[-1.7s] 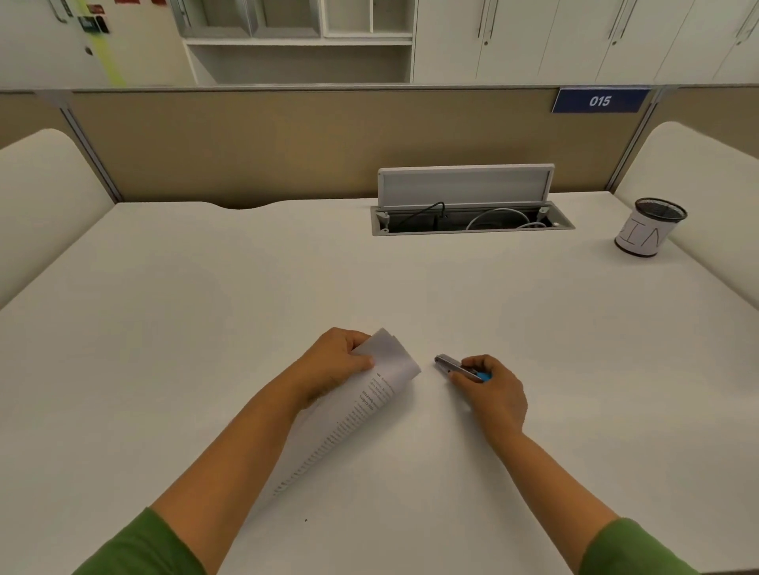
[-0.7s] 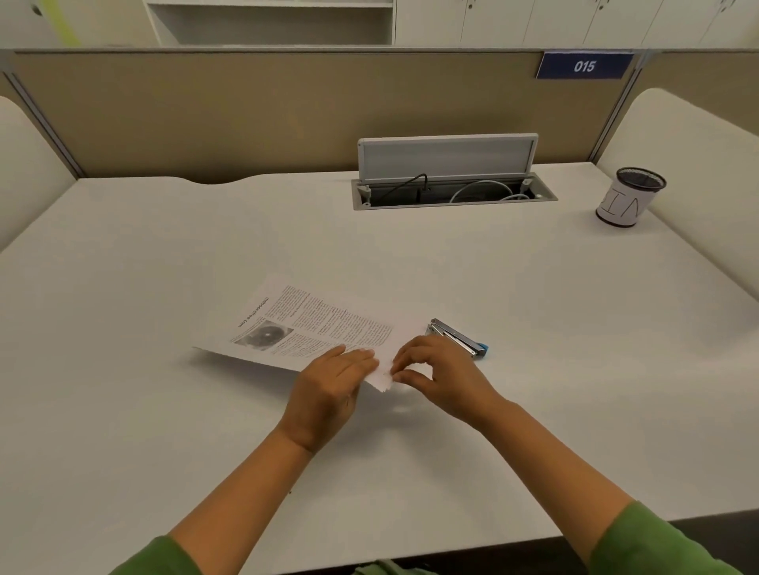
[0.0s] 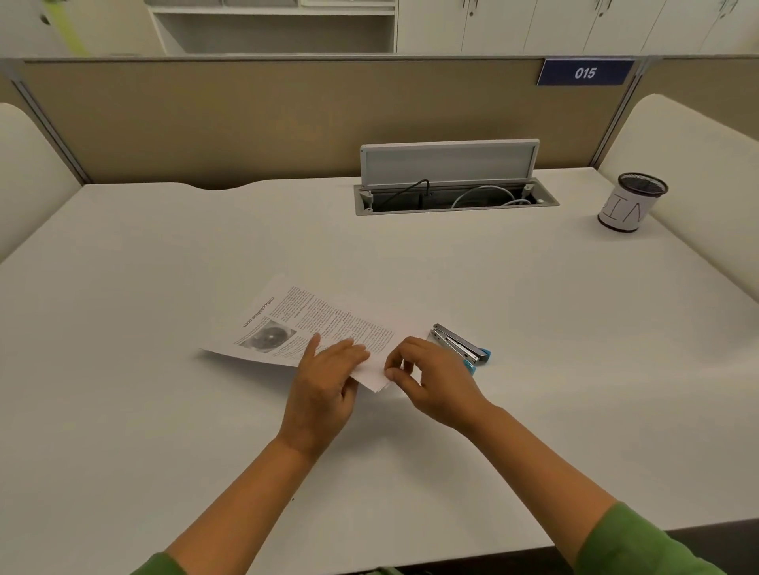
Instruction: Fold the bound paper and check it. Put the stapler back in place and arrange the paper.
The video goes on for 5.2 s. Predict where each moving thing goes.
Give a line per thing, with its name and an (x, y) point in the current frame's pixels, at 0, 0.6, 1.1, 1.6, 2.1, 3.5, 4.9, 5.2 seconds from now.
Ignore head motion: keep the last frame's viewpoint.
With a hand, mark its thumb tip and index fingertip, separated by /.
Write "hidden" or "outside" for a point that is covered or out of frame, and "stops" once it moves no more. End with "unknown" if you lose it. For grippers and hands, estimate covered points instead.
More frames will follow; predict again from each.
stack of printed white paper: (318, 336) (319, 334) (319, 333) (317, 332) (314, 335) (358, 364) (345, 351) (345, 351)
left hand: (351, 379)/(359, 355) (359, 393)/(358, 379) (371, 389)/(370, 388) (373, 387)/(365, 386) (361, 389)/(360, 384) (306, 312)/(266, 280) (431, 333)/(425, 307) (490, 318)/(482, 294)
right hand: (386, 368)/(386, 370) (383, 375)/(383, 379) (378, 382)/(385, 389) (379, 379)/(380, 381) (400, 345)/(399, 346) (401, 338)/(402, 350) (517, 343)/(515, 348) (569, 325)/(565, 330)

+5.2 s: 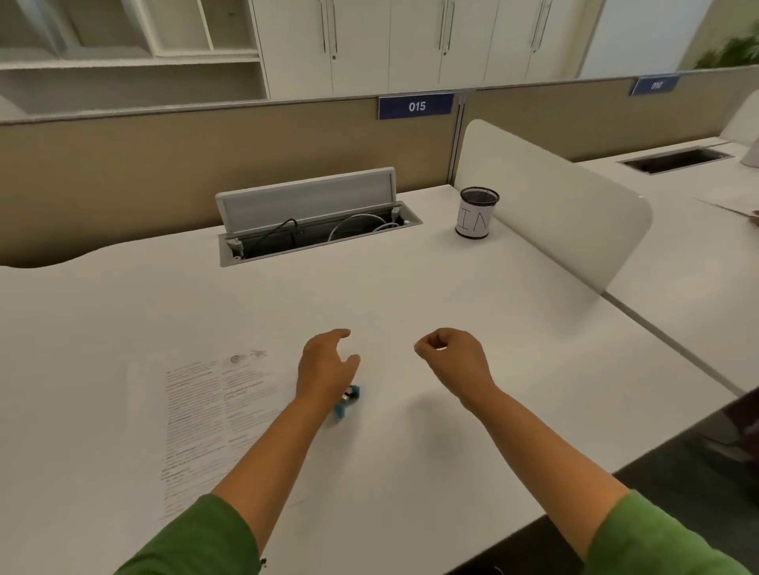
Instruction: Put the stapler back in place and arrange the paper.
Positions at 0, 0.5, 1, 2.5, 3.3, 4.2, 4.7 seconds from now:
stack of printed white paper: (211, 427) (211, 427) (211, 427) (211, 427) (223, 410) (181, 357) (196, 318)
left hand: (354, 352)/(346, 328) (466, 288)/(452, 271) (467, 277)/(453, 262) (156, 440)/(103, 448) (144, 425)/(110, 426) (114, 417)/(112, 400) (9, 371)/(22, 356)
right hand: (420, 343)/(418, 349) (504, 252)/(503, 259) (496, 182)/(493, 185) (197, 463)/(231, 393) (177, 454)/(209, 381) (178, 388)/(207, 363) (226, 327)/(228, 316)

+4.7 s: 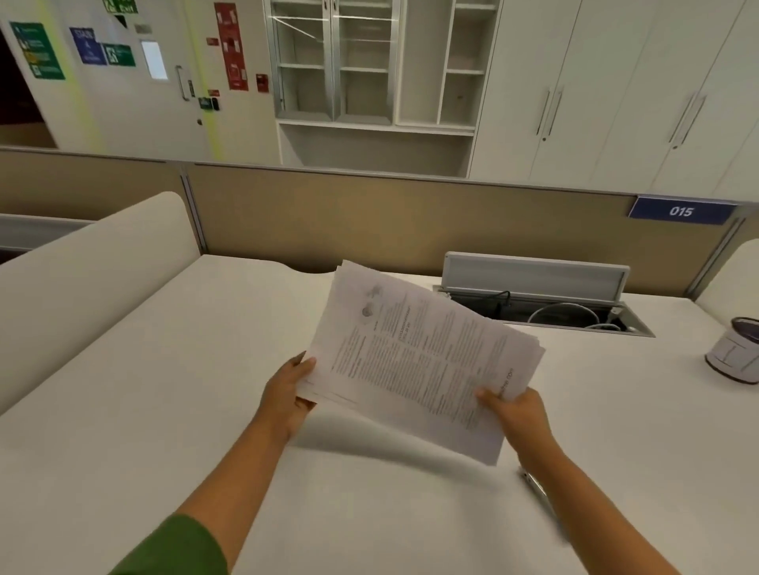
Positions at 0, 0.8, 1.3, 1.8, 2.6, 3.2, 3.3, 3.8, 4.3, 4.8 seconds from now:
stack of printed white paper: (417, 360) (407, 358) (409, 364) (415, 360) (422, 286) (391, 309) (391, 305) (391, 341) (393, 347) (419, 354)
silver and blue stapler: (543, 500) (543, 500) (543, 500) (543, 500) (543, 500) (543, 500) (543, 500) (543, 500) (543, 500) (545, 478)
left hand: (315, 362)/(321, 352) (321, 354)/(327, 344) (320, 362)/(324, 351) (329, 367)/(337, 357) (339, 341)/(336, 332) (357, 346)/(360, 329) (356, 345)/(359, 333) (361, 375)/(360, 363) (365, 372)/(360, 362) (392, 381)/(390, 369)
right hand: (478, 392)/(480, 382) (472, 367)/(475, 352) (473, 377)/(476, 361) (475, 366)/(490, 348) (446, 338)/(452, 322) (432, 342)/(433, 333) (432, 340)/(432, 332) (429, 369)/(427, 360) (502, 407)/(511, 394) (528, 464)/(532, 448)

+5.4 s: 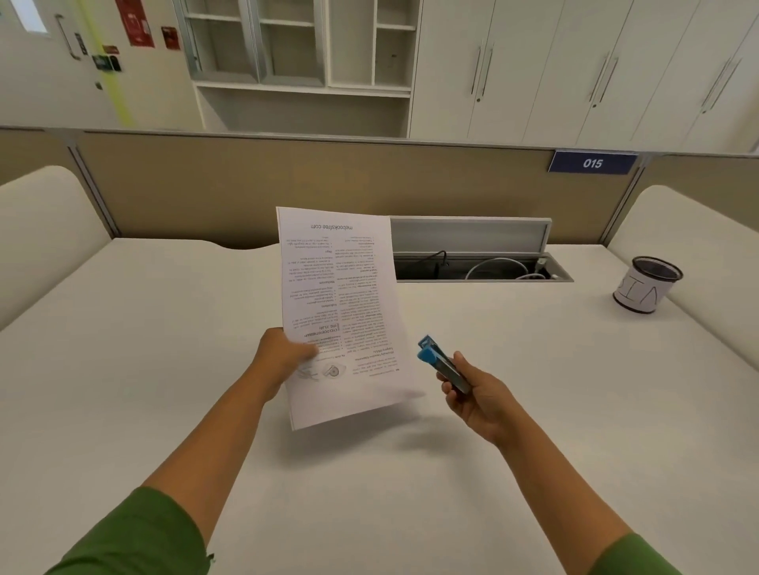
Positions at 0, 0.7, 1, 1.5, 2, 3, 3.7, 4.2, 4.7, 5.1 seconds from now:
stack of printed white paper: (342, 320) (342, 300) (343, 299) (341, 299) (325, 303) (353, 354) (366, 382) (348, 357) (340, 339) (337, 341)
silver and blue stapler: (445, 366) (445, 375) (432, 372) (424, 372) (481, 387) (497, 408) (497, 408) (497, 408) (497, 408) (481, 386)
left hand: (318, 353)/(315, 336) (317, 337)/(314, 319) (317, 337)/(314, 319) (319, 335)/(314, 317) (310, 340)/(306, 323) (289, 363)/(284, 363) (320, 369)/(320, 372) (299, 366)/(285, 351) (301, 360)/(300, 340) (305, 364)/(303, 343)
right hand: (453, 353)/(437, 365) (430, 365)/(429, 379) (420, 371)/(420, 385) (411, 370)/(417, 387) (462, 384)/(476, 397) (433, 388)/(423, 377) (430, 342)/(446, 337) (385, 391)/(395, 390) (370, 373)/(383, 373) (423, 385)/(446, 344)

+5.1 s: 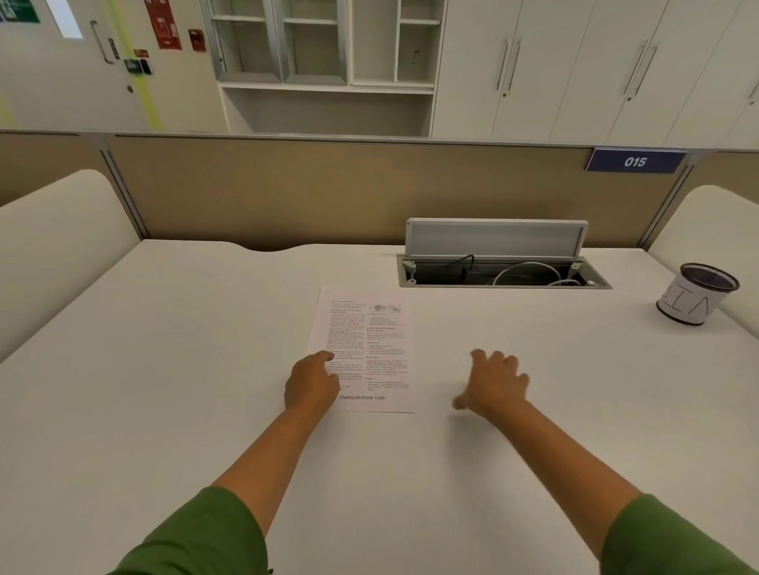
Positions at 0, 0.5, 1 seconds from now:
silver and blue stapler: (518, 404) (497, 375) (462, 333)
left hand: (330, 373)/(328, 351) (373, 386)/(368, 363) (366, 382)/(359, 357)
right hand: (453, 400)/(477, 356) (496, 386)/(505, 386) (460, 344)/(469, 338)

